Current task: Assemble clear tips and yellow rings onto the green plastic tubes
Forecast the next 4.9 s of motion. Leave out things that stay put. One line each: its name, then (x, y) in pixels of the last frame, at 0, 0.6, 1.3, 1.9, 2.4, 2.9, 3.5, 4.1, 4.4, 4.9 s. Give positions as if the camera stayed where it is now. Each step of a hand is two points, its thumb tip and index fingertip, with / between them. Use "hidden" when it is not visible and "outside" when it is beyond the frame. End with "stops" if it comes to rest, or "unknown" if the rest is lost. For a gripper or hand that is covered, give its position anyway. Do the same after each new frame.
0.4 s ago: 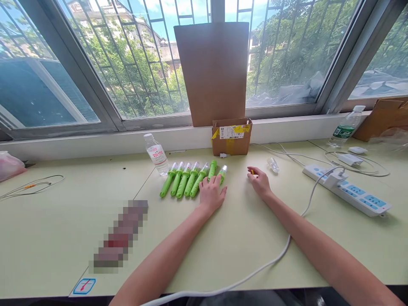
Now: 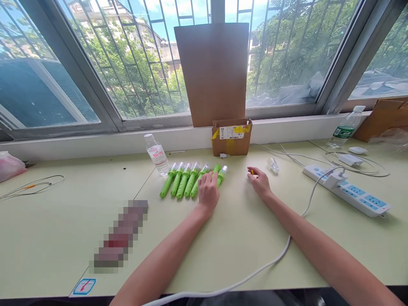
green plastic tube without tip: (215, 172) (211, 173) (226, 171) (238, 180) (237, 180) (228, 181) (227, 180) (229, 181) (223, 179) (228, 182)
green plastic tube with clear tip: (219, 179) (225, 180) (231, 180) (223, 175) (221, 176) (207, 178) stops
small yellow ring: (252, 172) (252, 173) (251, 173) hidden hidden (245, 177) (246, 174) (243, 175) (243, 175) (241, 178)
left hand: (212, 183)/(218, 173) (219, 183)/(213, 185) (221, 185)/(229, 178) (228, 189)/(235, 182) (228, 190)/(232, 181) (222, 187)/(220, 186) (219, 187)/(221, 184) (219, 187)/(221, 183) (216, 187)/(217, 183) (219, 188)/(223, 181)
right hand: (249, 175)/(247, 168) (249, 175)/(246, 168) (248, 175)/(246, 168) (248, 180)/(242, 174) (247, 180)/(241, 175) (244, 180)/(240, 175) (248, 179)/(242, 169) (246, 177)/(243, 167) (244, 177)/(242, 168) (243, 179)/(240, 170)

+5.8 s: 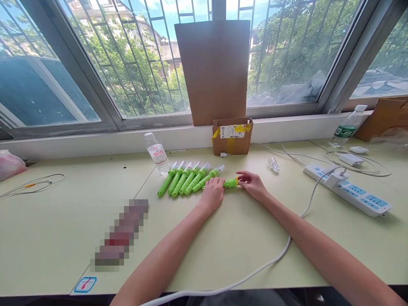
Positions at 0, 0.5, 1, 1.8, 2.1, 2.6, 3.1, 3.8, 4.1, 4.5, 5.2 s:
small yellow ring: (237, 181) (236, 181) (238, 182) (236, 182) (233, 183) (233, 182) (232, 181) (233, 179) stops
left hand: (223, 187)/(224, 183) (224, 188)/(225, 184) (226, 188)/(227, 185) (228, 190)/(228, 183) (230, 191)/(233, 180) (231, 191)/(234, 180) (230, 189)/(231, 179) (230, 187)/(231, 177) stops
right hand: (238, 182)/(235, 174) (238, 183)/(235, 176) (238, 182)/(239, 181) (236, 182)/(236, 181) (234, 183)/(234, 182) (235, 181)/(234, 181) (232, 186)/(234, 183) (229, 185)/(236, 185) (229, 185)/(237, 186) (230, 184)/(232, 184) (235, 178)/(233, 181)

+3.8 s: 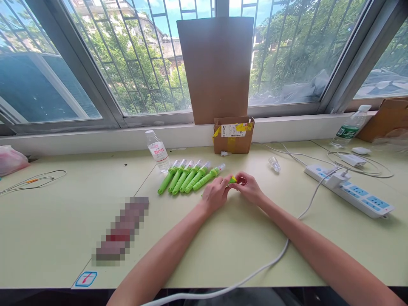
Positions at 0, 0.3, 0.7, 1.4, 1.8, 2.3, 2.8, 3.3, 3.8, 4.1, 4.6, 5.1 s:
green plastic tube without tip: (231, 181) (230, 181) (227, 179) (229, 180) (228, 180) (223, 179) (223, 185) (226, 189) (225, 190) (225, 191) (224, 189) (225, 185)
small yellow ring: (234, 178) (233, 178) (231, 176) (232, 177) (232, 177) (226, 174) (228, 183) (231, 188) (230, 188) (230, 190) (232, 184) (231, 182)
left hand: (230, 186)/(232, 176) (230, 185)/(231, 176) (228, 184)/(228, 173) (229, 185)/(230, 174) (230, 185)/(229, 173) (226, 183)/(224, 172) (230, 186)/(225, 182) (233, 192)/(228, 187) (231, 193)/(228, 188) (231, 194)/(228, 189) (232, 190)/(225, 186) (230, 186)/(225, 183)
right hand: (230, 184)/(236, 184) (230, 184)/(237, 185) (230, 183)/(233, 183) (236, 177)/(233, 180) (235, 184)/(233, 182) (236, 185)/(228, 179) (232, 184)/(230, 191) (233, 187)/(230, 185) (232, 188)/(229, 190) (233, 190)/(230, 194) (235, 189)/(231, 185) (234, 187)/(230, 184)

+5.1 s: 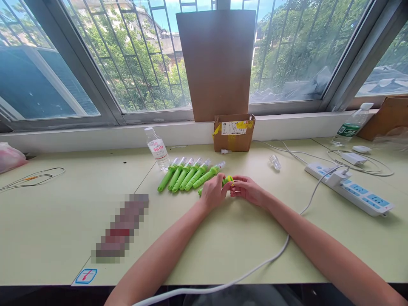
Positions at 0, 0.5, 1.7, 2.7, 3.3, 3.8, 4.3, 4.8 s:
green plastic tube without tip: (224, 183) (227, 179) (223, 179) (224, 178) (227, 180) (221, 189) stops
left hand: (230, 184)/(225, 181) (230, 183)/(229, 174) (230, 182)/(225, 180) (230, 180)/(225, 182) (230, 176)/(227, 185) (228, 175)/(228, 186) (231, 180)/(231, 187) (229, 177)/(228, 188)

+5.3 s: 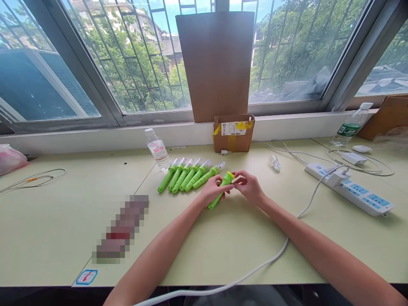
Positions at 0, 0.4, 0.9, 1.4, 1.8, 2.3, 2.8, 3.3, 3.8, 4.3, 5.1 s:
green plastic tube without tip: (221, 190) (223, 187) (224, 181) (227, 179) stops

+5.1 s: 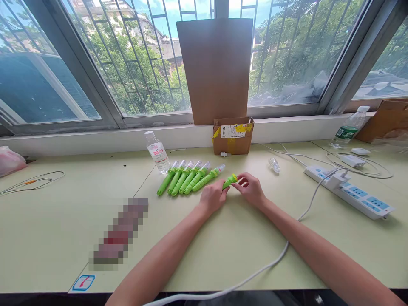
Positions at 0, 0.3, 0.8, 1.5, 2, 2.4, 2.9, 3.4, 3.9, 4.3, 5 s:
green plastic tube without tip: (228, 183) (228, 183) (225, 182) (225, 183) (225, 183) (225, 184) (223, 187) (224, 188) (222, 189) (222, 189) (222, 186)

